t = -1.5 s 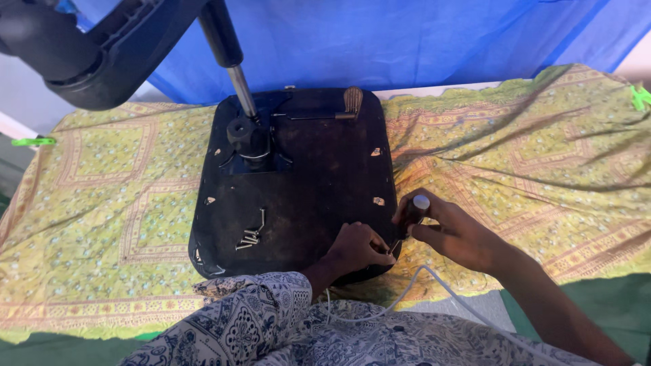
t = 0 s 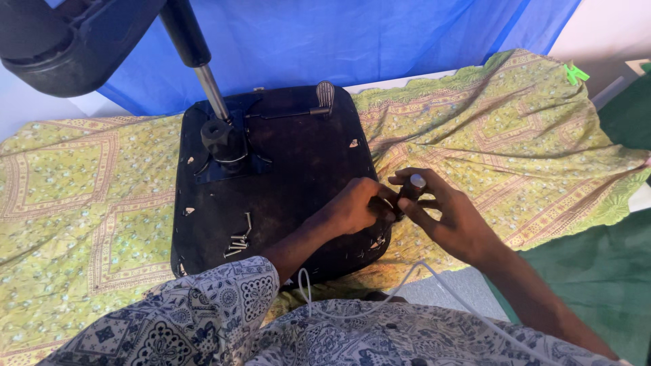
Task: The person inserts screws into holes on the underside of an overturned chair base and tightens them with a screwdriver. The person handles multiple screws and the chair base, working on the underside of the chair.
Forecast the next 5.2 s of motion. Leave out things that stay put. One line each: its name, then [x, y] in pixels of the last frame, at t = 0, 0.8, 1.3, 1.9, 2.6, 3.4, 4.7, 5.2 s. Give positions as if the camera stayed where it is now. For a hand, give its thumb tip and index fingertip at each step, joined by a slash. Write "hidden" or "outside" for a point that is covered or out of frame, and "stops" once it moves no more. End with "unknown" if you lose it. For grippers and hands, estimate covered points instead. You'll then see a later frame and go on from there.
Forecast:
dark-handled screwdriver with silver cap: [408, 195] [406, 196] [405, 197] [405, 197] [414, 201] [406, 196] [414, 203] [420, 204]
left hand: [391, 212]/[399, 205] [398, 224]/[403, 202] [401, 221]/[410, 205] [401, 226]/[405, 201] [407, 226]/[408, 202] [402, 223]/[408, 200] [404, 235]/[407, 205] [406, 237]/[409, 209]
right hand: [400, 204]/[398, 178] [404, 207]/[403, 182] [407, 208]/[404, 182] [403, 208]/[402, 183] [404, 214]/[411, 191] [412, 208]/[404, 180] [408, 217]/[416, 194] [407, 218]/[420, 202]

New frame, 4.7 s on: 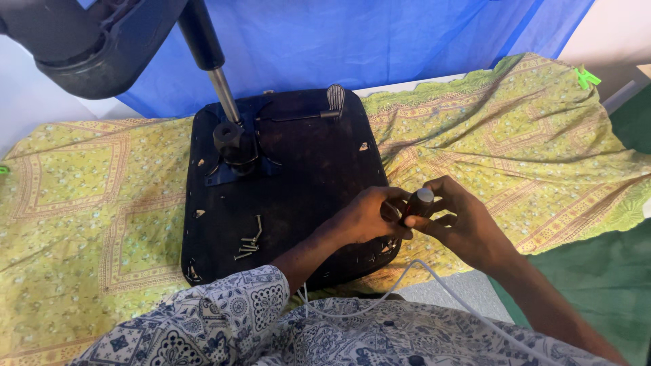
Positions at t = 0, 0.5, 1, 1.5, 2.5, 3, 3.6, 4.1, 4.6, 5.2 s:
right hand: [411, 220]/[419, 197] [410, 221]/[423, 205] [412, 217]/[421, 205] [415, 227]/[407, 205] [411, 220]/[410, 203] [413, 221]/[410, 199] [409, 224]/[416, 207] [410, 222]/[415, 202] [411, 220]/[406, 207] [413, 223]/[412, 203]

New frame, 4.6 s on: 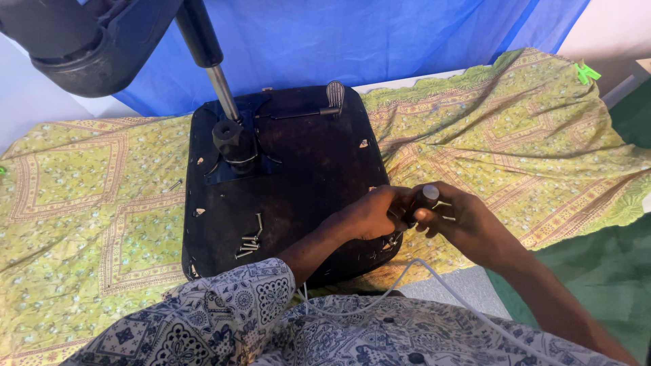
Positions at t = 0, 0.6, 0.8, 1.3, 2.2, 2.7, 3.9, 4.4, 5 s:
left hand: [410, 229]/[422, 204] [410, 236]/[417, 209] [415, 236]/[416, 206] [414, 237]/[412, 211] [409, 233]/[414, 212] [417, 209]/[416, 208] [411, 224]/[409, 211] [412, 225]/[414, 207] [410, 220]/[416, 199]
right hand: [416, 217]/[410, 205] [418, 220]/[416, 200] [414, 221]/[420, 200] [418, 221]/[426, 201] [420, 226]/[408, 199] [418, 220]/[406, 184] [418, 207]/[405, 180] [419, 213]/[407, 182] [425, 204]/[407, 185]

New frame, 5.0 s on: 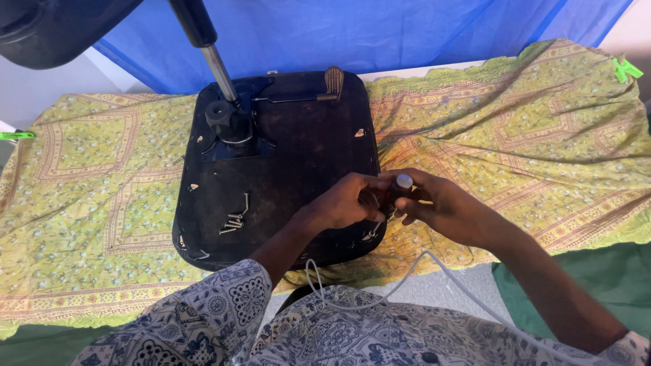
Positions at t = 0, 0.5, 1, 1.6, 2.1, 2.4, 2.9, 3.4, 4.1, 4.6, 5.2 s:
dark-handled screwdriver with silver cap: [398, 192] [381, 197] [380, 197] [383, 197] [387, 199] [389, 198] [388, 194] [387, 198] [395, 195] [393, 189] [384, 196]
right hand: [395, 205]/[381, 183] [382, 213]/[373, 184] [384, 213]/[373, 187] [383, 209]/[376, 192] [384, 210]/[375, 189] [384, 213]/[392, 193] [380, 210]/[390, 186] [378, 218]/[389, 189] [391, 216]/[384, 185] [390, 205]/[396, 185] [382, 213]/[373, 186]

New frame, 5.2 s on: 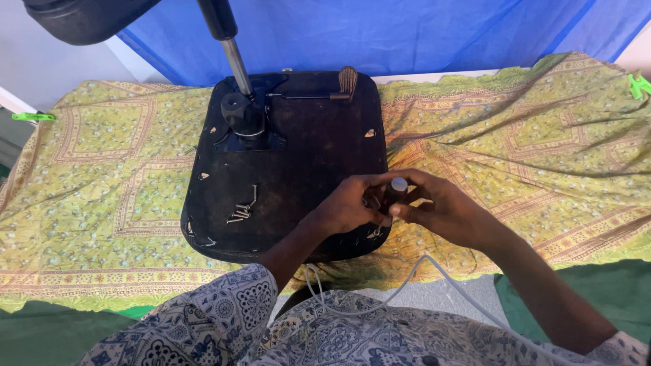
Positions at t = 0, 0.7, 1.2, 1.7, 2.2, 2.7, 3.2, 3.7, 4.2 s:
left hand: [392, 225]/[398, 192] [397, 226]/[398, 201] [389, 217]/[398, 190] [391, 220]/[403, 182] [390, 220]/[401, 183] [390, 218]/[392, 208] [394, 225]/[391, 209] [394, 224]/[388, 206] [394, 221]/[399, 195]
right hand: [392, 212]/[384, 184] [393, 209]/[389, 198] [396, 210]/[385, 199] [396, 203]/[384, 184] [390, 208]/[382, 182] [392, 205]/[384, 188] [388, 208]/[379, 183] [387, 214]/[400, 187] [386, 208]/[400, 183]

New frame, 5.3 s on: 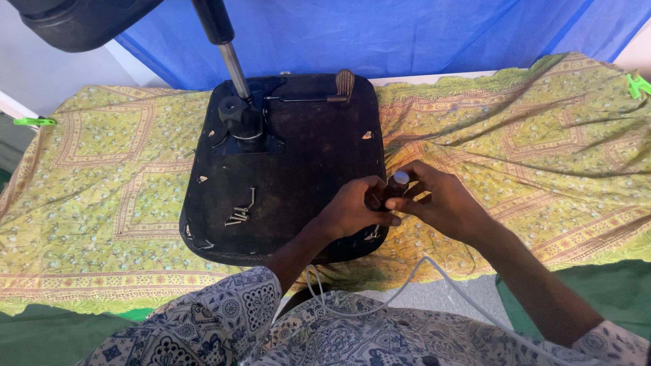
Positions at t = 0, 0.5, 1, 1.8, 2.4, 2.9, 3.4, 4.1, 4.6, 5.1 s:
left hand: [397, 223]/[388, 200] [394, 219]/[387, 202] [391, 218]/[387, 199] [391, 219]/[395, 200] [398, 218]/[399, 198] [401, 223]/[399, 196] [397, 218]/[398, 183] [399, 218]/[389, 161] [401, 221]/[396, 168] [401, 223]/[404, 170]
right hand: [390, 205]/[399, 184] [388, 203]/[386, 184] [389, 205]/[392, 181] [386, 218]/[400, 192] [387, 217]/[397, 180] [390, 216]/[402, 189] [397, 206]/[394, 182] [393, 206]/[407, 186] [393, 210]/[407, 183] [395, 216]/[406, 190]

